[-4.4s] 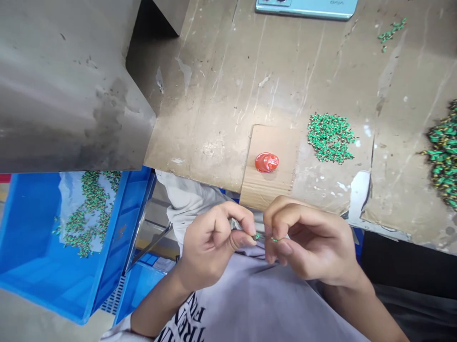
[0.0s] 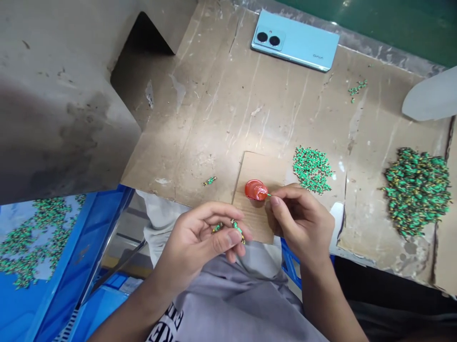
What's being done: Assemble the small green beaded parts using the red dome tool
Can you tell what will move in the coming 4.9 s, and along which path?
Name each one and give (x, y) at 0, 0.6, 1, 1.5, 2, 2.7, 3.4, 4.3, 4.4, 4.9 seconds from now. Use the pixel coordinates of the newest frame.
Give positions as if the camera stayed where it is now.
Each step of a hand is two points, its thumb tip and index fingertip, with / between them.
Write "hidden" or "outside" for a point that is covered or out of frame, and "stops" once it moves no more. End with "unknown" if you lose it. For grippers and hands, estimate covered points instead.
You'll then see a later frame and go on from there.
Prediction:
green beaded part with brass ends: (238, 230) (233, 226) (244, 239) (255, 251) (252, 253) (252, 257) (252, 262) (253, 276) (253, 278) (250, 283)
tiny green pin insert: (269, 195) (271, 196) (281, 203) (260, 247) hidden hidden hidden hidden hidden hidden
left hand: (244, 230)/(242, 219) (240, 230)/(239, 222) (249, 240)/(243, 237) (263, 261)/(258, 249) (260, 262)/(259, 257) (263, 262)/(256, 260) (254, 270)/(246, 259) (272, 299)/(246, 280) (272, 302)/(245, 283) (253, 283)/(239, 288)
right hand: (270, 198)/(269, 202) (272, 199)/(272, 203) (282, 209)/(281, 212) (261, 245)/(259, 251) (255, 245)/(254, 255) (253, 253)/(255, 264) (258, 273)/(252, 271) (255, 281)/(259, 287) (255, 282)/(258, 287) (250, 289)/(250, 295)

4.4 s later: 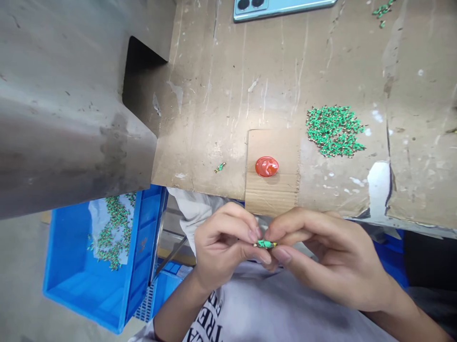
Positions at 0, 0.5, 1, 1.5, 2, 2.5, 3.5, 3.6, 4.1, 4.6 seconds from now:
green beaded part with brass ends: (265, 244) (263, 249) (259, 248) (260, 252) (259, 261) (267, 258) (275, 255) (273, 254) (278, 261) (279, 259)
left hand: (285, 264)/(257, 249) (263, 247)/(254, 254) (280, 269)/(232, 247) (278, 263)/(225, 242) (259, 255)/(219, 251) (287, 282)/(249, 254) (274, 260)/(274, 268) (277, 253)/(274, 268) (286, 264)/(278, 267) (292, 265)/(276, 265)
right hand: (269, 248)/(269, 251) (266, 255)/(263, 259) (263, 255)/(264, 255) (263, 258)/(266, 263) (265, 270)/(264, 273) (271, 263)/(272, 269) (278, 259)/(274, 266) (279, 256)/(276, 273) (286, 258)/(287, 278) (284, 264)/(282, 271)

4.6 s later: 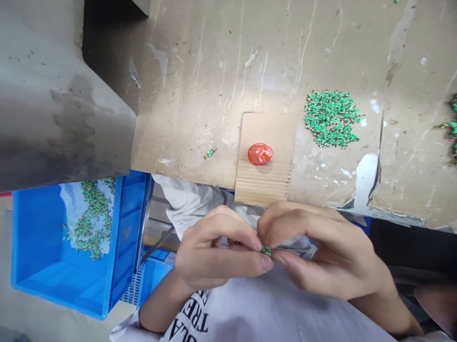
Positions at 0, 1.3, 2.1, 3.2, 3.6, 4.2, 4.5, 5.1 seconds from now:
green beaded part with brass ends: (267, 251) (250, 247) (247, 242) (254, 236) (257, 238) (257, 238) (258, 243) (263, 256)
left hand: (280, 257)/(263, 257) (262, 262)/(247, 249) (253, 255)/(239, 240) (255, 242)/(247, 236) (259, 246)/(255, 238) (263, 244)/(256, 239) (266, 250)/(258, 245) (264, 253)/(258, 257)
right hand: (271, 255)/(270, 264) (246, 261)/(259, 248) (241, 255)/(258, 250) (254, 236)/(258, 237) (252, 247)/(263, 242) (248, 239)/(259, 244) (247, 251)/(265, 246) (255, 257)/(271, 263)

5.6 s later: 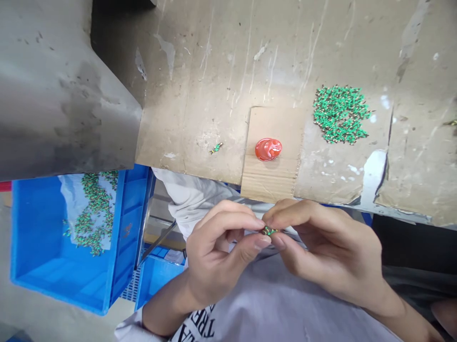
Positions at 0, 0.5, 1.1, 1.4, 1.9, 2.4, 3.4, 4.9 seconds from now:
green beaded part with brass ends: (268, 231) (268, 236) (266, 232) (266, 233) (264, 243) (263, 247) (272, 244) (267, 237)
left hand: (278, 241)/(268, 233) (277, 244)/(267, 246) (276, 241)/(265, 240) (278, 247)/(266, 241) (277, 247)/(260, 248) (275, 248)/(258, 253) (283, 259)/(259, 253) (258, 235)/(265, 242)
right hand: (267, 239)/(271, 238) (264, 241)/(268, 246) (261, 236)/(266, 238) (263, 237)/(261, 237) (257, 247)/(275, 257) (258, 253)/(278, 262) (267, 254)/(270, 253) (274, 233)/(270, 245)

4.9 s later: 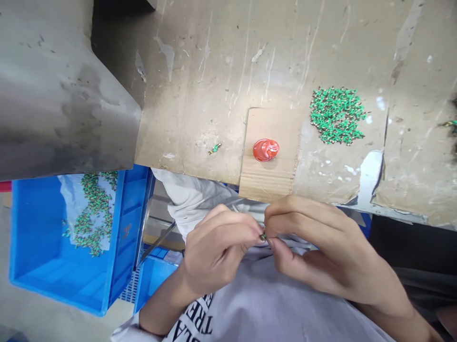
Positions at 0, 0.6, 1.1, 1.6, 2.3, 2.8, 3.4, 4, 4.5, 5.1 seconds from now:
green beaded part with brass ends: (264, 236) (268, 233) (263, 228) (236, 177) (205, 121) stops
green beaded part with brass ends: hidden hidden hidden hidden hidden hidden hidden (225, 173) (237, 183) (253, 197)
tiny green pin insert: hidden hidden hidden (293, 210) (281, 175) hidden hidden (280, 152) (278, 153) (277, 191)
left hand: (255, 235)/(262, 241) (262, 231)/(266, 235) (268, 229)/(262, 231) (222, 180)/(220, 178) (266, 179)/(273, 173) (267, 191)/(274, 196) (263, 195)/(267, 195) (230, 174)/(232, 156) (232, 177)/(235, 178) (268, 201)/(258, 193)
right hand: (271, 232)/(267, 244) (274, 234)/(276, 241) (266, 231)/(271, 236) (290, 205)/(300, 216) (283, 175)/(301, 178) (276, 194)/(268, 188) (266, 192)/(267, 197) (282, 155)/(284, 154) (280, 158)/(281, 156) (277, 191)/(277, 195)

